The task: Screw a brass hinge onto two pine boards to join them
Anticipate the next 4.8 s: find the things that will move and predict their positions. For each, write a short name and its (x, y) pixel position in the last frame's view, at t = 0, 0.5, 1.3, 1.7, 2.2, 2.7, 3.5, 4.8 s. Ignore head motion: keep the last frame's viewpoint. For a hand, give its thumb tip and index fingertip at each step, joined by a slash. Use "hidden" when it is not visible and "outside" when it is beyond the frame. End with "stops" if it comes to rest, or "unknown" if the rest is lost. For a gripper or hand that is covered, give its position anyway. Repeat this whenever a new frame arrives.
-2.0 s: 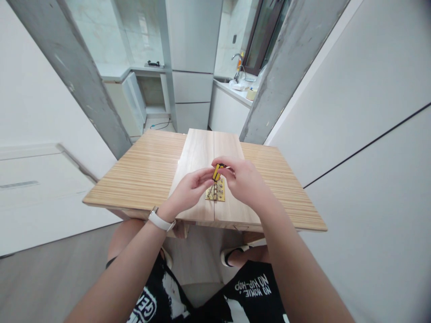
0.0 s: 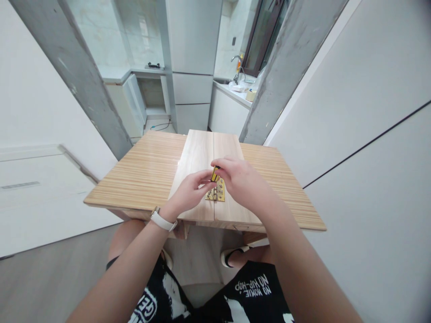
yellow and black screwdriver: (215, 176) (217, 176) (217, 176) (216, 175) (216, 174) (218, 176) (217, 174) (230, 207)
small metal screw: hidden hidden hidden hidden hidden hidden (211, 191) (220, 198)
left hand: (219, 184)/(221, 177) (220, 184)/(214, 182) (221, 184)/(214, 181) (219, 183)/(218, 179) (217, 183)/(221, 175) (220, 185)/(220, 179) (211, 196)/(212, 194) (222, 193)/(219, 201)
right hand: (220, 170)/(211, 172) (216, 171)/(218, 167) (217, 171)/(214, 170) (222, 171)/(209, 166) (223, 172)/(209, 168) (219, 173)/(212, 164) (217, 175)/(208, 161) (223, 203)/(218, 201)

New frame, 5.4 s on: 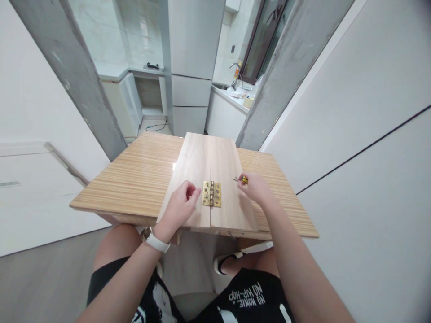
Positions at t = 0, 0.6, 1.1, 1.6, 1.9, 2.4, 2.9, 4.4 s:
yellow and black screwdriver: (244, 180) (252, 165) (243, 182) (235, 182) (235, 181) (231, 182) (224, 191) (224, 182)
left hand: (202, 190)/(198, 195) (199, 192)/(197, 196) (199, 194)/(198, 197) (199, 194)/(198, 197) (199, 194)/(198, 197) (199, 195)/(198, 197) (199, 194)/(198, 198) (220, 187)/(220, 179)
right hand: (239, 184)/(237, 185) (242, 165)/(244, 169) (254, 161)/(247, 177) (240, 163)/(236, 178) (243, 160)/(237, 177) (238, 161)/(232, 178) (238, 163)/(230, 178) (222, 167)/(222, 176)

